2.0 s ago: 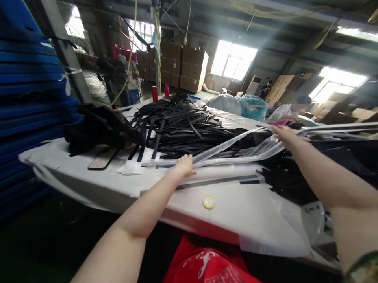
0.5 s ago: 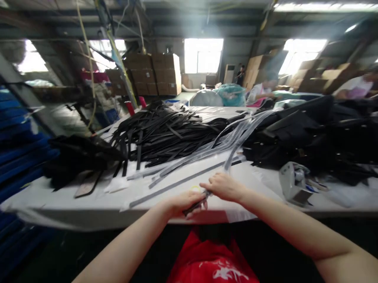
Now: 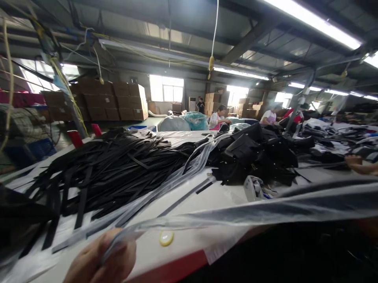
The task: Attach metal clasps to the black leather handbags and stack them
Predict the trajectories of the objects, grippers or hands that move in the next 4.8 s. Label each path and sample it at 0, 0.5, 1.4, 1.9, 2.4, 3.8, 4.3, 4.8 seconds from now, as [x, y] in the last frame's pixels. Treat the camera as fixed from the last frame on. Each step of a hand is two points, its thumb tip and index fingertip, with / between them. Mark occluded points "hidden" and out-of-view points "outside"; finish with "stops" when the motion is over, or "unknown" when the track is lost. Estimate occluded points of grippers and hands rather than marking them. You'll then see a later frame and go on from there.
black strap in clear sleeve: [224, 216] [261, 257] [257, 241] [291, 266] [281, 266] outside outside [247, 280]

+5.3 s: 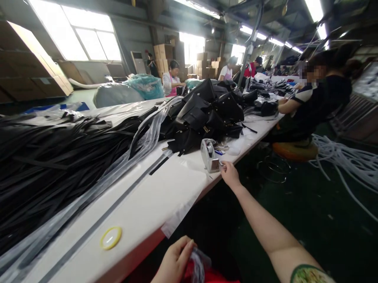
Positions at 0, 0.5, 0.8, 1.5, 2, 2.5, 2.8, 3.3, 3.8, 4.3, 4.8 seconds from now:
black strap in clear sleeve: [198, 263] [201, 260] [199, 262] [201, 262] [201, 258] [193, 271] [191, 268] [189, 273] [187, 282] [191, 274] [195, 277]
white paper strip: hidden hidden hidden hidden hidden [225, 151] [198, 215] [190, 264] [194, 254] [198, 246] [198, 267]
left hand: [194, 241]/[194, 255] [193, 241]/[199, 248] [192, 244]/[198, 249] [195, 243]/[199, 248] [195, 239]/[200, 245] [190, 243]/[196, 248] [187, 240]/[195, 247] [188, 245]/[197, 248] [189, 246]/[196, 247] [194, 264]/[200, 256] [195, 275]/[200, 271]
right hand: [220, 171]/[218, 167] [223, 165]/[223, 167] [223, 164]/[224, 167] [219, 164]/[219, 163] [219, 163]/[221, 162] [228, 152]/[225, 156] [211, 201]/[205, 199] [202, 260]/[194, 260] [194, 272]/[192, 273] [192, 266]/[193, 247] [190, 249]/[192, 256]

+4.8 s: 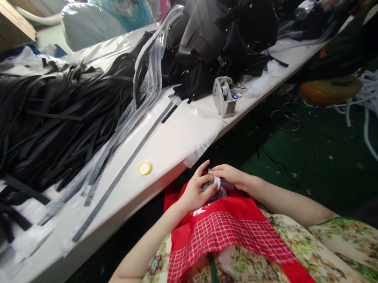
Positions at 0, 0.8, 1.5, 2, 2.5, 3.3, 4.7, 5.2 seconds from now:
black strap in clear sleeve: [215, 187] [209, 191] [207, 192] [203, 182] [207, 168] [209, 170] [178, 160] [115, 196]
white paper strip: [217, 182] [209, 175] [211, 183] [207, 175] [207, 164] [210, 166] [178, 161] [116, 196]
left hand: [215, 186]/[219, 184] [210, 182]/[211, 183] [216, 191]/[212, 186] [209, 179]/[210, 176] [211, 166]/[209, 164] [213, 167]/[212, 166] [179, 166]/[175, 154] [118, 197]/[119, 187]
right hand: [209, 172]/[210, 177] [207, 177]/[212, 182] [208, 178]/[213, 178] [214, 184]/[204, 177] [234, 95]/[233, 97] [229, 97]/[228, 101] [176, 166]/[180, 168] unknown

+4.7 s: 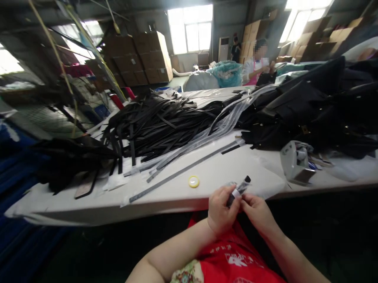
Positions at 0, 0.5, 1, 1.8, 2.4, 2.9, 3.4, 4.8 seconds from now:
black strap in clear sleeve: [237, 193] [180, 189] [52, 151] outside [87, 175] [91, 175] hidden hidden
black strap in clear sleeve: [188, 167] [188, 167] [188, 167] [188, 167] [188, 167] [175, 171] [175, 179] [166, 188]
black leather handbag: [70, 161] [70, 161] [70, 161] [77, 164] [88, 160] [76, 166] stops
white paper strip: [236, 193] [179, 189] hidden hidden hidden hidden hidden hidden
left hand: [236, 199]/[236, 187] [181, 191]/[182, 184] [22, 146]/[41, 145] outside [92, 178]/[87, 178] [152, 193]/[150, 191] [161, 205]/[169, 216] [158, 197]/[165, 207]

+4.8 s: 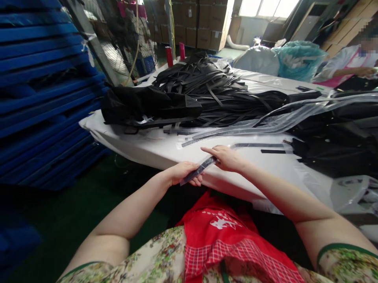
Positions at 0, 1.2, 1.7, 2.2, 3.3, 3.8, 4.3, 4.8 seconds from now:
black strap in clear sleeve: [213, 159] [262, 116] [107, 149] [134, 168] [107, 188] [111, 194] [108, 175] [87, 171]
right hand: [213, 158]/[201, 150] [249, 117]/[248, 115] [127, 154]/[151, 191] [151, 152]/[149, 145] [139, 189]/[133, 201] [132, 189]/[136, 186] [146, 157]/[152, 158] [130, 190]/[133, 202]

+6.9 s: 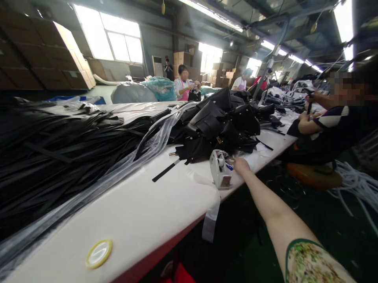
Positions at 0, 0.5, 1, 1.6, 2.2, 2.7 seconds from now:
bunch of paper strips: hidden hidden [223, 141] [163, 210] [165, 206] [166, 209]
right hand: [235, 163]/[233, 161] [236, 164]/[234, 165] [225, 151]/[223, 149] [171, 210]/[172, 209] [171, 205]/[173, 206] [169, 196]/[170, 195]

